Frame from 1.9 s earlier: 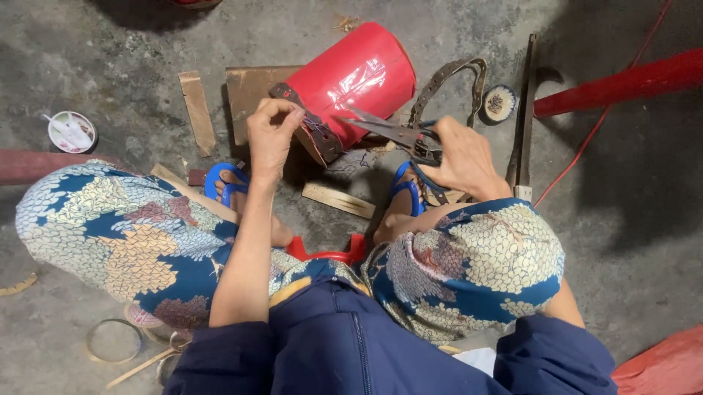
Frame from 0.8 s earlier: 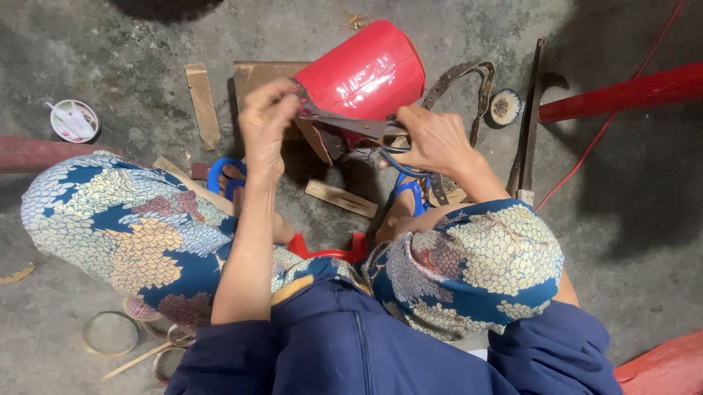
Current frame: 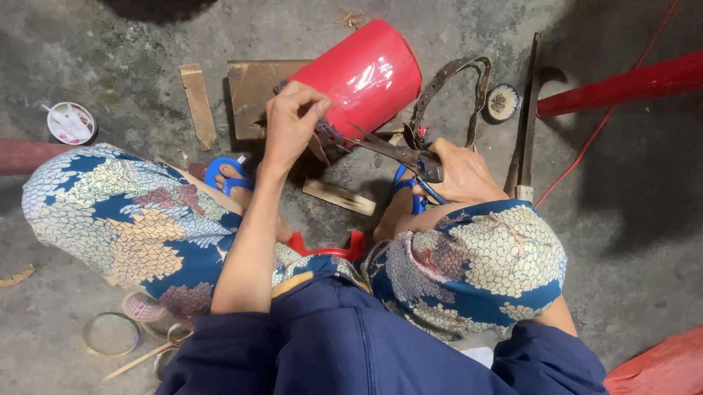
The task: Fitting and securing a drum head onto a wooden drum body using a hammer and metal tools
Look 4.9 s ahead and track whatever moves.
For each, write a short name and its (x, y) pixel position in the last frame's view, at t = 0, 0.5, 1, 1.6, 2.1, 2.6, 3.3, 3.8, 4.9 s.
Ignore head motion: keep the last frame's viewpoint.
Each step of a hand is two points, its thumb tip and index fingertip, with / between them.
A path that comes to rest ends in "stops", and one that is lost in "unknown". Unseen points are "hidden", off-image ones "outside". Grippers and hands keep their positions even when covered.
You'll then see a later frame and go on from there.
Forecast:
small red drum with pale hide head: (351, 86) (353, 84) (353, 85) (354, 84) (356, 84) (350, 87) (350, 87) (354, 90) (325, 105)
large metal scissors: (411, 158) (384, 140) (415, 157) (373, 138) (375, 139) hidden hidden hidden hidden
left hand: (332, 101)/(331, 104) (330, 99)/(329, 104) (331, 99)/(326, 107) (335, 105)/(327, 111) (335, 102)/(331, 112) (55, 75)/(58, 61) (252, 102)/(254, 94) (268, 89)/(283, 74) (281, 55)/(283, 61)
right hand: (410, 188)/(434, 160) (386, 168)/(412, 139) (418, 190)/(437, 162) (371, 166)/(398, 139) (371, 168)/(401, 141) (484, 189)/(475, 200) (597, 170)/(600, 166) (382, 140)/(442, 91) (362, 123)/(374, 115)

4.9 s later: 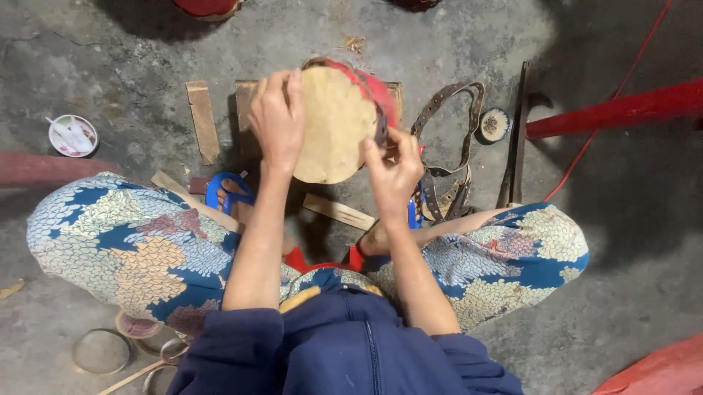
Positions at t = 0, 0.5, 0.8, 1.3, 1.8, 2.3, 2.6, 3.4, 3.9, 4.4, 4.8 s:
small red drum with pale hide head: (333, 121) (330, 91) (326, 92) (327, 90) (328, 93) (334, 94) stops
claw hammer: hidden hidden hidden hidden hidden (477, 243) (477, 243) (477, 243) (473, 246) (471, 291) (585, 319)
left hand: (295, 75)/(294, 79) (285, 62)/(277, 41) (269, 75)/(273, 55) (263, 80)/(255, 58) (276, 88)/(271, 65) (236, 71)/(218, 41) (182, 74)/(171, 45) (213, 85)/(211, 69) (250, 76)/(259, 63) (367, 125)/(339, 54) (366, 142)/(369, 86)
right hand: (369, 139)/(381, 132) (377, 107)/(399, 86) (370, 97)/(382, 80) (398, 95)/(389, 88) (371, 105)/(374, 90) (474, 194)/(469, 194) (542, 185)/(536, 185) (471, 287)/(478, 286) (451, 270)/(465, 268) (446, 294)/(444, 301) (529, 312)/(524, 323)

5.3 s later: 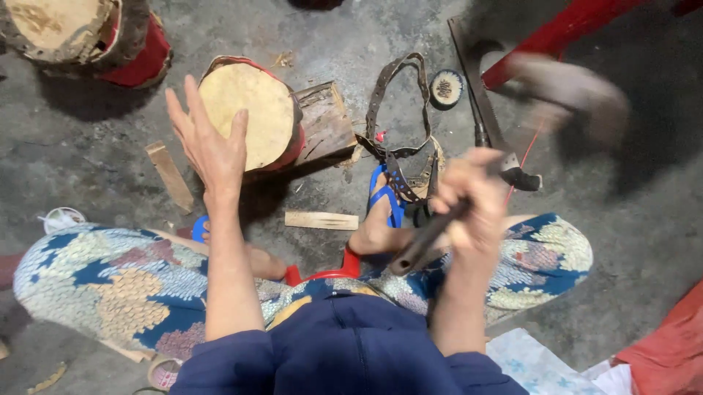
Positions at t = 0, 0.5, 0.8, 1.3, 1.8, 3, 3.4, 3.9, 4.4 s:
claw hammer: (483, 176) (341, 146) (339, 143) (366, 127) (362, 131) (342, 153) (346, 146) (336, 151) (341, 152)
left hand: (245, 111)/(188, 77) (224, 110)/(187, 101) (222, 110)/(186, 102) (223, 111)/(186, 102) (224, 112)/(186, 104) (223, 112)/(187, 104) (224, 113)/(189, 105) stops
right hand: (450, 168)/(473, 154) (327, 141)/(326, 138) (325, 140)/(325, 139) (348, 129)/(354, 124) (346, 137)/(355, 126) (327, 159)/(332, 147) (330, 147)/(337, 134) (322, 152)/(326, 137) (328, 150)/(334, 134)

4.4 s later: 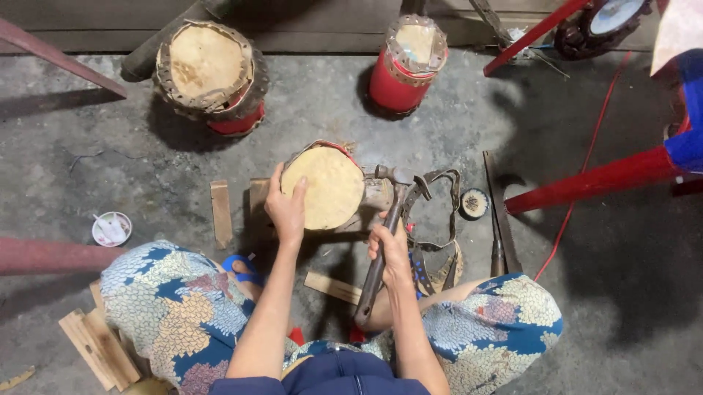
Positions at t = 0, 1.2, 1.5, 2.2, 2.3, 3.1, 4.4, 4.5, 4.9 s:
left hand: (304, 178)/(279, 162) (363, 190)/(366, 174) (361, 189)/(363, 179) (359, 193)/(377, 146) (359, 192)/(377, 145) (358, 189)/(375, 142) (301, 169)/(281, 150) stops

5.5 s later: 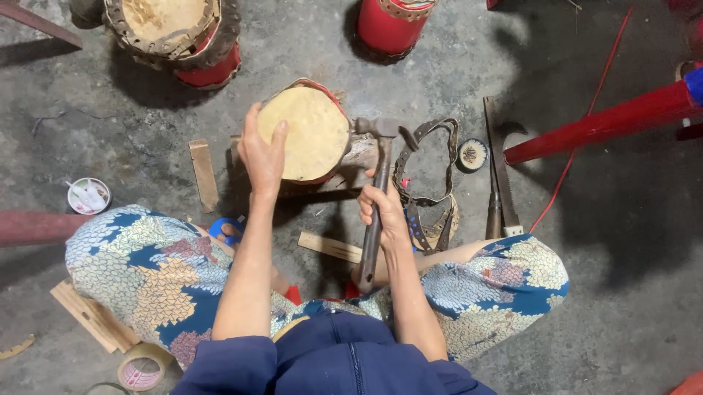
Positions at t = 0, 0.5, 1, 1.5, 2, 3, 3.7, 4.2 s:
claw hammer: (380, 189) (376, 194) (394, 189) (377, 196) (375, 198) (377, 185) (383, 174) (380, 170)
left hand: (284, 121)/(257, 101) (281, 121)/(255, 102) (268, 157)/(254, 148) (276, 155)/(256, 144) (275, 153)/(255, 142) (274, 154)/(257, 144) (286, 167)/(260, 158) (286, 167)/(260, 154)
right hand: (363, 187)/(367, 173) (359, 193)/(364, 180) (380, 188)/(386, 176) (361, 193)/(367, 179) (359, 197)/(364, 183) (360, 187)/(367, 173) (367, 182)/(376, 165) (368, 180)/(377, 161)

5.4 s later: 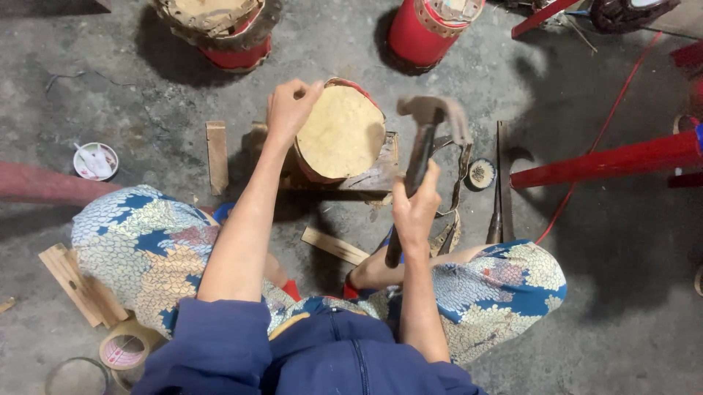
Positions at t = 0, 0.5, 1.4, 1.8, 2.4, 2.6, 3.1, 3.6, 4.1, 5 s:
claw hammer: (417, 165) (434, 171) (438, 181) (429, 186) (430, 188) (430, 188) (430, 188) (430, 188) (428, 183) (487, 208)
left hand: (322, 84)/(316, 97) (327, 85)/(326, 93) (327, 80)/(330, 91) (325, 81)/(324, 89) (316, 73)/(321, 75) (309, 86)/(313, 74) (309, 92)/(317, 79) (288, 115)/(277, 96) (287, 115)/(284, 106) (281, 120)/(285, 113)
right hand: (400, 181)/(415, 161) (414, 175)/(428, 164) (426, 181)/(432, 175) (420, 177)/(423, 174) (427, 138)/(435, 126) (385, 133)/(397, 105) (377, 128)/(385, 105) (416, 151)/(433, 143) (411, 207)/(423, 212) (450, 217)/(450, 223)

